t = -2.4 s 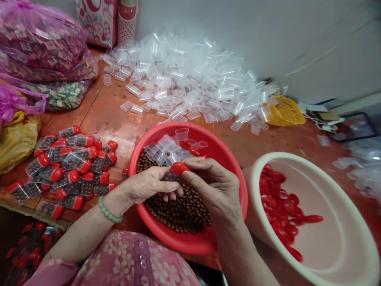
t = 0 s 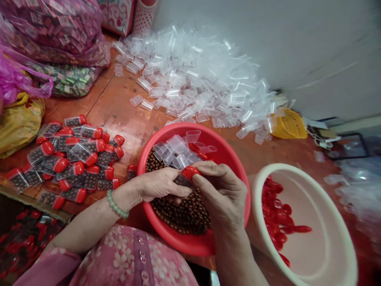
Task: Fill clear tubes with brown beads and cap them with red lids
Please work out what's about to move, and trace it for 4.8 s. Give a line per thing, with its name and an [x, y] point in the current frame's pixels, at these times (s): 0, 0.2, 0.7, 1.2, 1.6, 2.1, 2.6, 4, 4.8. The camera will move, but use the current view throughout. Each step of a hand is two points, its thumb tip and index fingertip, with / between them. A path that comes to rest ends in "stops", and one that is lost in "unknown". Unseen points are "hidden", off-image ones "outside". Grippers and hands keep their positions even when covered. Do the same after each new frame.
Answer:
clear tube of brown beads: [182, 181] [182, 182] [177, 179] [179, 178] [179, 177] [177, 179] [175, 178] [176, 181] [174, 184]
red lid: [190, 172] [190, 173] [185, 172] [185, 170] [186, 169] [183, 174] [179, 165] [183, 167] [178, 170]
left hand: [199, 196]/[188, 192] [199, 198]/[186, 195] [204, 191]/[185, 192] [207, 195]/[187, 190] [206, 195]/[187, 190] [204, 196]/[185, 194] [199, 182]/[189, 186] [181, 149]/[183, 182] [175, 159]/[185, 168]
right hand: [194, 176]/[199, 173] [193, 176]/[199, 174] [186, 182]/[191, 172] [189, 173]/[195, 173] [189, 175]/[193, 174] [187, 179]/[188, 180] [158, 193]/[186, 157] [162, 182]/[184, 158] [159, 190]/[178, 158]

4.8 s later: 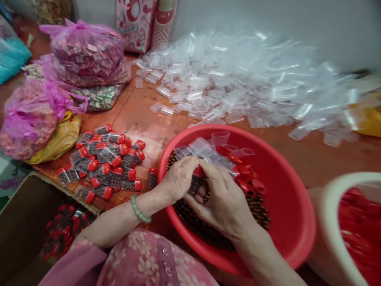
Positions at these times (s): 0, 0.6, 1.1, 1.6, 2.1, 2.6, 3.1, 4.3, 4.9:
clear tube of brown beads: hidden hidden hidden hidden hidden hidden [206, 186] [214, 187] [219, 182]
left hand: [196, 160]/[207, 169] [110, 139]/[105, 127] [202, 169]/[199, 171] [195, 169]/[191, 174] [195, 168]/[192, 173] [195, 167]/[194, 172] [208, 194]/[220, 167] [221, 198]/[222, 197] [233, 196]/[232, 194]
right hand: [179, 191]/[196, 158] [262, 178]/[254, 174] [226, 178]/[226, 182] [211, 178]/[200, 172] [223, 194]/[214, 190] [191, 201]/[184, 192] [209, 197]/[198, 180] [226, 202]/[234, 209] [264, 186]/[258, 188]

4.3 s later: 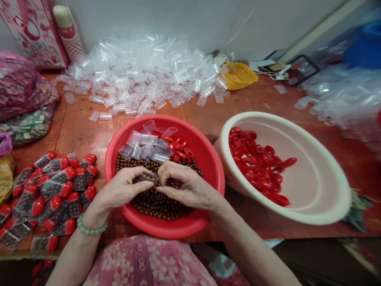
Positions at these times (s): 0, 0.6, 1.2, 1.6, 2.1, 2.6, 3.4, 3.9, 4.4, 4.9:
clear tube of brown beads: [149, 179] [147, 175] [142, 170] [139, 170] [137, 167] [133, 165] [137, 172] [136, 170] [137, 172] [135, 177]
red lid: hidden hidden [167, 170] [153, 177] [151, 182] [148, 177] [139, 160] [139, 160] [141, 163] [135, 167]
left hand: [156, 186]/[160, 183] [157, 182]/[159, 180] [155, 180]/[151, 165] [153, 176]/[149, 166] [154, 176]/[148, 165] [151, 171]/[144, 162] [146, 179]/[156, 178] [146, 174]/[151, 175] [148, 174]/[149, 178] [142, 177]/[147, 179]
right hand: [158, 188]/[166, 190] [189, 158]/[187, 160] [180, 168]/[178, 166] [162, 169]/[166, 167] [155, 177]/[148, 170] [150, 177]/[145, 166] [139, 161]/[139, 154] [140, 161]/[141, 157] [136, 187]/[136, 159] [135, 181]/[129, 160]

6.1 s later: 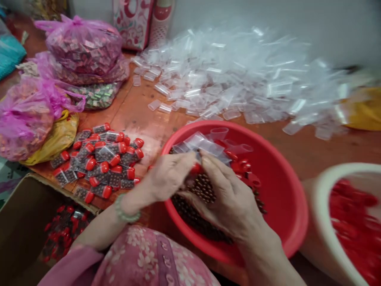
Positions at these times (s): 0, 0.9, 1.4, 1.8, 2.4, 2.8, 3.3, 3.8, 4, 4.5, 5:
clear tube of brown beads: hidden hidden hidden [202, 197] [206, 189] [215, 187] [212, 173] [208, 169] [209, 168] [199, 161] [195, 154]
red lid: hidden hidden hidden hidden hidden hidden hidden hidden [249, 172] [214, 180] [208, 169]
right hand: [187, 185]/[205, 155] [202, 160]/[207, 148] [178, 183]/[178, 179] [187, 189]/[191, 191] [196, 185]/[198, 193] [219, 185]/[209, 186] [249, 180]/[248, 181] [250, 174]/[250, 177] [243, 174]/[248, 178] [216, 182]/[211, 176] [210, 179]/[207, 176]

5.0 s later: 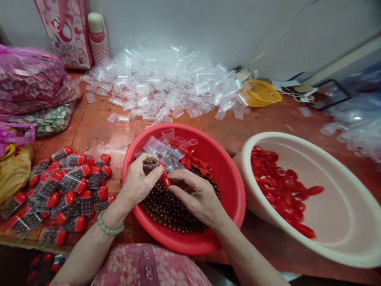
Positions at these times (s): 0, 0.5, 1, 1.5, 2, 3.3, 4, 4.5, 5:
clear tube of brown beads: [150, 165] [156, 169] [158, 168] [161, 173] [161, 175] [155, 167] [153, 171] [154, 173] [152, 175]
red lid: [165, 176] [165, 184] [168, 183] [181, 166] [167, 165] [182, 160] [177, 160] [159, 160] [162, 158]
left hand: [164, 169]/[160, 165] [172, 175]/[170, 170] [173, 179]/[173, 169] [176, 183]/[175, 182] [178, 184]/[176, 180] [162, 179]/[172, 163] [152, 183]/[171, 166] [158, 187]/[172, 174] [150, 178]/[170, 169]
right hand: [168, 185]/[166, 183] [169, 186]/[168, 176] [162, 189]/[166, 177] [177, 174]/[183, 162] [169, 169]/[168, 160] [181, 164]/[181, 155] [176, 163]/[177, 154] [160, 162]/[157, 155] [161, 161]/[158, 154]

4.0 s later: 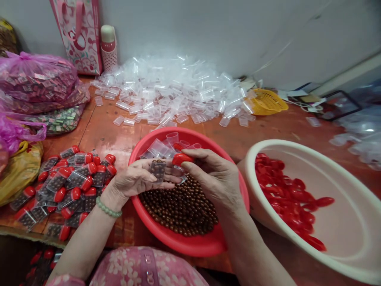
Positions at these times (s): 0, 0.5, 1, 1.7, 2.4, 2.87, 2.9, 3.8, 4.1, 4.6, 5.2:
clear tube of brown beads: [158, 169] [159, 171] [157, 173] [157, 172] [158, 169] [161, 170] [161, 170] [162, 168] [164, 166] [169, 166] [171, 168]
red lid: [182, 160] [165, 159] [167, 157] [165, 159] [166, 154] [170, 158] [171, 158] [172, 160] [182, 152] [189, 150] [192, 150]
left hand: [157, 180]/[176, 165] [163, 185]/[176, 173] [155, 176]/[174, 168] [159, 179]/[172, 168] [156, 177]/[174, 168] [159, 178]/[175, 169] [159, 178]/[176, 169] [169, 176]/[177, 166] [171, 177]/[177, 164] [179, 177]/[184, 168] [181, 175]/[185, 165]
right hand: [181, 162]/[181, 154] [165, 161]/[163, 154] [166, 160]/[163, 153] [165, 160]/[161, 156] [165, 157]/[162, 150] [170, 159]/[165, 158] [170, 159]/[165, 158] [172, 161]/[165, 161] [180, 155]/[178, 147] [187, 154]/[188, 144] [190, 154]/[190, 144]

